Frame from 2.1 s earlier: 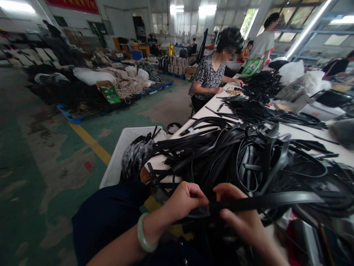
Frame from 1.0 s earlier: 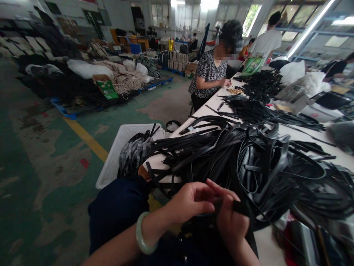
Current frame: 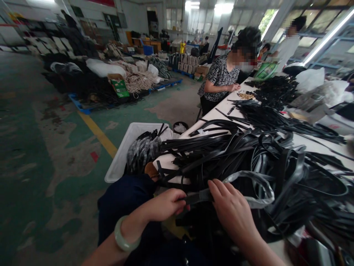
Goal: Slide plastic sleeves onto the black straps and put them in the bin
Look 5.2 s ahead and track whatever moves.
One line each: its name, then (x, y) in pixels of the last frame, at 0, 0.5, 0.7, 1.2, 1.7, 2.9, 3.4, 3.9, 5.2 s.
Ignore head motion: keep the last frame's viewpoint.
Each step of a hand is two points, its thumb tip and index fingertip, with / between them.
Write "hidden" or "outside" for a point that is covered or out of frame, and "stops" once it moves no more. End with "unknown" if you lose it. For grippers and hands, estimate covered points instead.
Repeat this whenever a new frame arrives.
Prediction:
black strap: (238, 175) (231, 200) (197, 201) (129, 170) (133, 149) hidden hidden hidden hidden
clear plastic sleeve: (252, 177) (242, 198) (244, 186) (132, 166) (133, 149) hidden hidden hidden hidden
black strap: hidden hidden hidden hidden hidden hidden hidden (225, 150) (216, 168)
clear plastic sleeve: hidden hidden hidden hidden hidden (185, 200) (164, 205) (172, 220) (187, 232)
left hand: (191, 203)/(189, 210) (186, 217)/(191, 204) (147, 209)/(159, 207) (82, 213)/(84, 217) (124, 160)/(124, 159) (174, 149)/(177, 153) (173, 169)/(169, 175) (189, 188)/(182, 196) (199, 206)/(192, 213)
right hand: (217, 198)/(207, 187) (193, 210)/(187, 191) (207, 202)/(202, 190) (140, 139)/(137, 144) (194, 126)/(198, 125) unknown

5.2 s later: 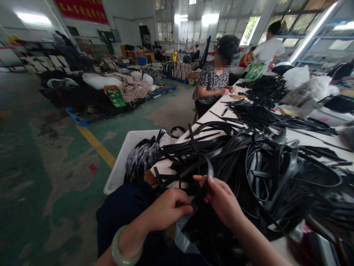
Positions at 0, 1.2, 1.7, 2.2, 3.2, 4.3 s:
black strap: (208, 170) (238, 188) (267, 219) (256, 207) (229, 181) (215, 185)
clear plastic sleeve: (184, 236) (189, 223) (193, 223) (197, 223) (232, 183) (226, 181)
left hand: (195, 209)/(189, 217) (203, 218)/(195, 222) (206, 218)/(198, 223) (209, 218)/(200, 222) (189, 213)/(184, 222) (182, 206)/(180, 206)
right hand: (204, 184)/(193, 182) (224, 196)/(209, 184) (219, 201)/(203, 190) (239, 198)/(218, 188) (209, 214)/(195, 202) (193, 199)/(179, 187)

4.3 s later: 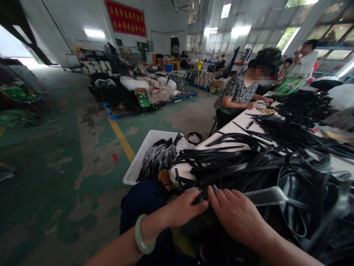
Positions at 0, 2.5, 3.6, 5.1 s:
clear plastic sleeve: hidden (253, 200) (168, 203) (143, 185)
left hand: (213, 210)/(206, 210) (256, 224)/(250, 212) (151, 158)/(146, 162) (122, 142)/(124, 140)
right hand: (220, 207)/(207, 191) (236, 221)/(231, 228) (190, 263)/(188, 265) unknown

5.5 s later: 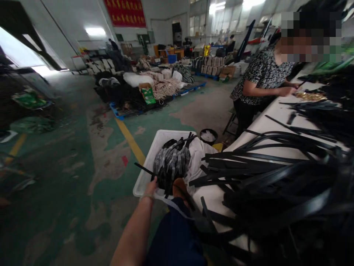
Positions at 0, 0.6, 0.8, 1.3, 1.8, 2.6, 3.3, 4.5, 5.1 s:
clear plastic sleeve: (166, 207) (184, 172) (337, 186) outside outside hidden hidden outside hidden
black strap: hidden (187, 133) outside hidden hidden hidden hidden hidden hidden

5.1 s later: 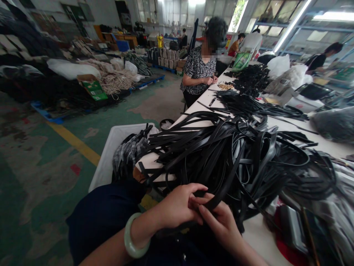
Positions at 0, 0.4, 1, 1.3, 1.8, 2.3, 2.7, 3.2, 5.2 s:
clear plastic sleeve: (177, 229) (182, 223) (192, 201) (197, 200) (216, 201) (205, 193) (213, 184) (208, 172) hidden
black strap: (227, 183) (222, 181) (240, 178) (243, 198) (254, 189) (205, 193) (195, 188) (180, 176) hidden
left hand: (203, 225)/(207, 192) (204, 224)/(205, 184) (199, 200)/(195, 211) (200, 200)/(200, 209) (185, 232)/(185, 227) (176, 228)/(178, 226) (157, 207)/(156, 208) (101, 186)/(103, 191) (145, 187)/(154, 175)
right hand: (210, 199)/(202, 194) (198, 205)/(194, 210) (212, 189)/(201, 187) (205, 196)/(197, 184) (262, 185)/(252, 182) (179, 210)/(172, 208) (190, 192)/(183, 187) (211, 168)/(211, 167) (206, 242)/(212, 223)

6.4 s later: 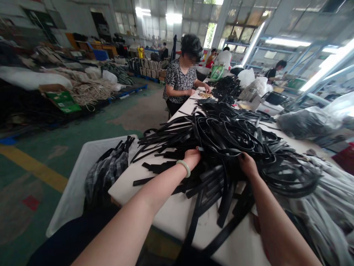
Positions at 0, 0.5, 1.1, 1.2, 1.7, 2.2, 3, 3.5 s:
pile of black straps: (230, 144) (222, 151) (222, 156) stops
clear plastic sleeve: hidden hidden hidden hidden hidden hidden (183, 239) (166, 247)
left hand: (203, 153)/(200, 150) (179, 165)/(181, 158) (149, 205)/(154, 195) (148, 208)/(152, 199) (131, 213)/(138, 207) (126, 220)/(132, 220) outside/(154, 238) unknown
right hand: (237, 155)/(237, 153) (230, 195)/(229, 175) (254, 207)/(255, 210) (255, 206)/(255, 211) (241, 189)/(237, 191) (235, 185)/(233, 182) outside outside

